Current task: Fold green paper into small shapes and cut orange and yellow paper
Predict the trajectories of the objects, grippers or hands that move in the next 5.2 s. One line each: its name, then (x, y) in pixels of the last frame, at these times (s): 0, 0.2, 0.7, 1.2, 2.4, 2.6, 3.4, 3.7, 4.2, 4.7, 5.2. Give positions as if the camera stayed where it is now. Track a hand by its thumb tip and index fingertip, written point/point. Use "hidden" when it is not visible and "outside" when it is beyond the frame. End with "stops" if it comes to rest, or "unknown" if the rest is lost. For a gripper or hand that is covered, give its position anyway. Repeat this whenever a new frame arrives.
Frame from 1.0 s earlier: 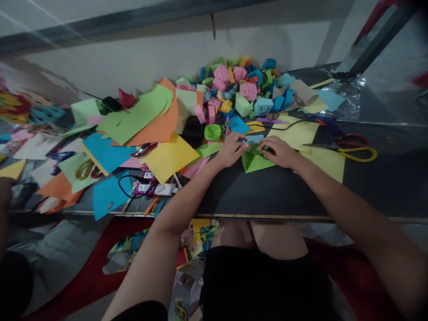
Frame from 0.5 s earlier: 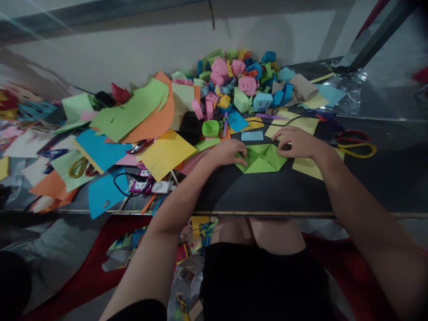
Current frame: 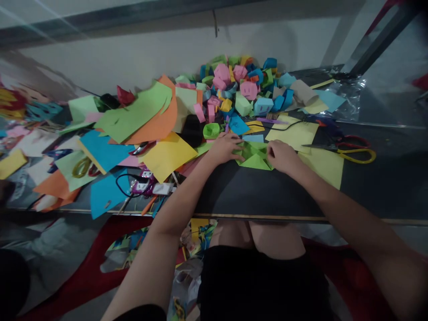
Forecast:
folded green paper: (256, 157) (257, 159) (257, 153) (253, 147) (254, 147) (254, 146) (255, 146) (256, 147) (255, 147) (248, 170) (260, 154)
left hand: (243, 158)/(243, 151) (247, 150)/(242, 151) (255, 167)/(255, 159) (254, 162)/(255, 158) (246, 150)/(237, 153) (245, 150)/(238, 146) (242, 170)/(239, 154) (242, 170)/(241, 152) (243, 167)/(240, 153) (242, 163)/(251, 156) (256, 153)/(258, 149)
right hand: (270, 155)/(267, 154) (269, 156)/(269, 156) (267, 150)/(270, 150) (260, 162)/(259, 162) (262, 150)/(268, 154) (262, 151)/(267, 152) (244, 161)/(236, 151) (240, 166)/(241, 150) (262, 169)/(265, 156) (249, 184)/(234, 174) (260, 167)/(255, 168)

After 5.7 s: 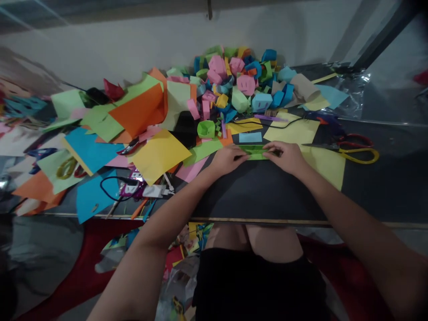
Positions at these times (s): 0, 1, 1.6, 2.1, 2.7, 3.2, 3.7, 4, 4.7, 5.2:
folded green paper: (254, 152) (256, 153) (256, 151) (266, 150) (259, 151) (252, 151) (257, 158) (257, 156) (255, 156) (254, 152)
left hand: (250, 155)/(246, 159) (249, 153)/(251, 152) (247, 150)/(247, 153) (242, 150)/(244, 154) (256, 155)/(255, 147) (239, 162)/(239, 151) (252, 158)/(254, 155) (253, 159)/(256, 158) (246, 161)/(247, 158) (246, 154)/(244, 157)
right hand: (263, 153)/(263, 151) (264, 152)/(257, 155) (264, 150)/(257, 154) (245, 158)/(243, 143) (259, 165)/(261, 145) (257, 165)/(261, 145) (265, 158)/(256, 152) (260, 155)/(251, 152) (261, 156)/(256, 150) (263, 153)/(260, 156)

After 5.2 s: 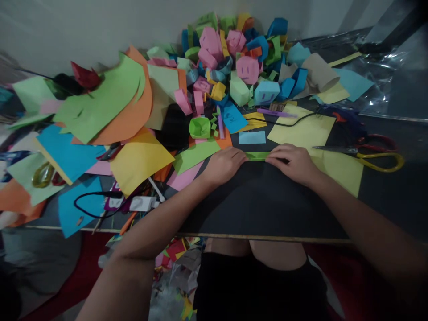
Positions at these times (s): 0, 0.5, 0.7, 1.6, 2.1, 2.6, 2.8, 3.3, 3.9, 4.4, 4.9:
folded green paper: (257, 156) (259, 156) (258, 155) (262, 157) (262, 156) (249, 169) (247, 168) (245, 166) (249, 166) (249, 168) (255, 172)
left hand: (247, 159)/(244, 160) (247, 161)/(247, 154) (245, 161)/(246, 155) (250, 160)/(251, 153) (255, 169)/(254, 165) (251, 164)/(253, 153) (248, 164)/(251, 154) (245, 163)/(251, 153) (244, 162)/(248, 158) (245, 159)/(248, 158) (254, 169)/(253, 156)
right hand: (266, 157)/(263, 160) (269, 152)/(262, 151) (263, 156)/(261, 151) (266, 159)/(263, 156) (268, 153)/(266, 150) (263, 168)/(256, 163) (260, 173)/(252, 170) (255, 173)/(249, 172) (259, 179)/(254, 180) (259, 184)/(258, 187) (261, 162)/(262, 162)

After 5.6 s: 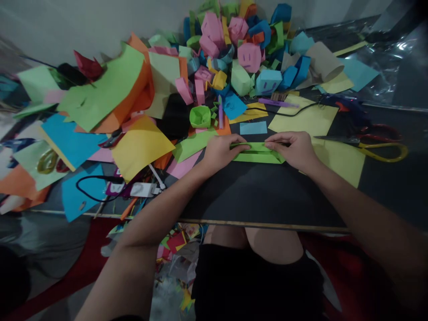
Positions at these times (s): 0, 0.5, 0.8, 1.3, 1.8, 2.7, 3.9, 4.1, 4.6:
left hand: (249, 146)/(245, 146) (250, 144)/(247, 146) (251, 145)/(249, 147) (248, 153)/(250, 149) (247, 154)/(250, 153) (249, 153)/(255, 150) (244, 164)/(254, 151) stops
right hand: (262, 143)/(263, 144) (268, 141)/(270, 133) (270, 142)/(271, 133) (268, 141)/(267, 133) (255, 155)/(259, 155) (259, 148)/(258, 152) (261, 163)/(251, 154) (271, 163)/(258, 152) (271, 154)/(265, 148)

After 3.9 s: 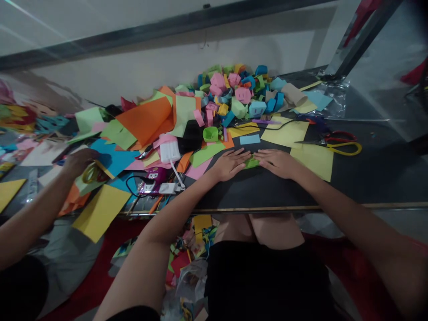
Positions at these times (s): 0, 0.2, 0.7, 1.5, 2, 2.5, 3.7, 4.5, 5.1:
folded green paper: (253, 160) (255, 161) (255, 159) (259, 160) (257, 158) (256, 153) (259, 154) (264, 153) (255, 163)
left hand: (245, 164)/(252, 156) (245, 165)/(252, 155) (246, 163)/(251, 155) (252, 159)/(249, 162) (253, 164)/(252, 162) (249, 151)/(247, 152) (245, 173)/(242, 154) (249, 157)/(252, 153) (240, 162)/(238, 161)
right hand: (258, 162)/(250, 158) (265, 163)/(255, 156) (265, 156)/(260, 153) (259, 156)/(259, 157) (258, 159)/(257, 156) (260, 150)/(257, 151) (242, 165)/(238, 154) (270, 159)/(271, 148) (247, 167)/(254, 169)

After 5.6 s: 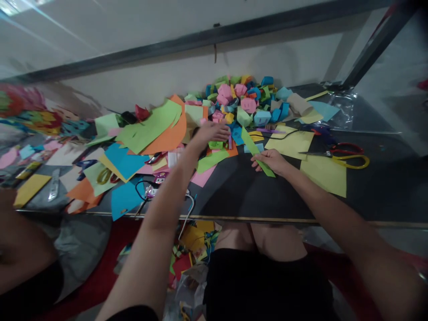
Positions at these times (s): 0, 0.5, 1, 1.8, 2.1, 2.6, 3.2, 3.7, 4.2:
folded green paper: (257, 153) (244, 145) (244, 146) (257, 152) stops
left hand: (231, 124)/(231, 133) (238, 132)/(243, 135) (246, 139)/(248, 142) (258, 149)/(258, 151) (257, 146)/(256, 149) (256, 146)/(255, 152) (258, 148)/(256, 152) (257, 148)/(256, 151) (259, 149)/(256, 155)
right hand: (249, 155)/(253, 162) (244, 158)/(248, 168) (249, 155)/(253, 170) (259, 144)/(264, 152) (261, 144)/(264, 150) (262, 145)/(263, 148) (267, 142)/(265, 149) (263, 144)/(265, 151) (259, 149)/(263, 153)

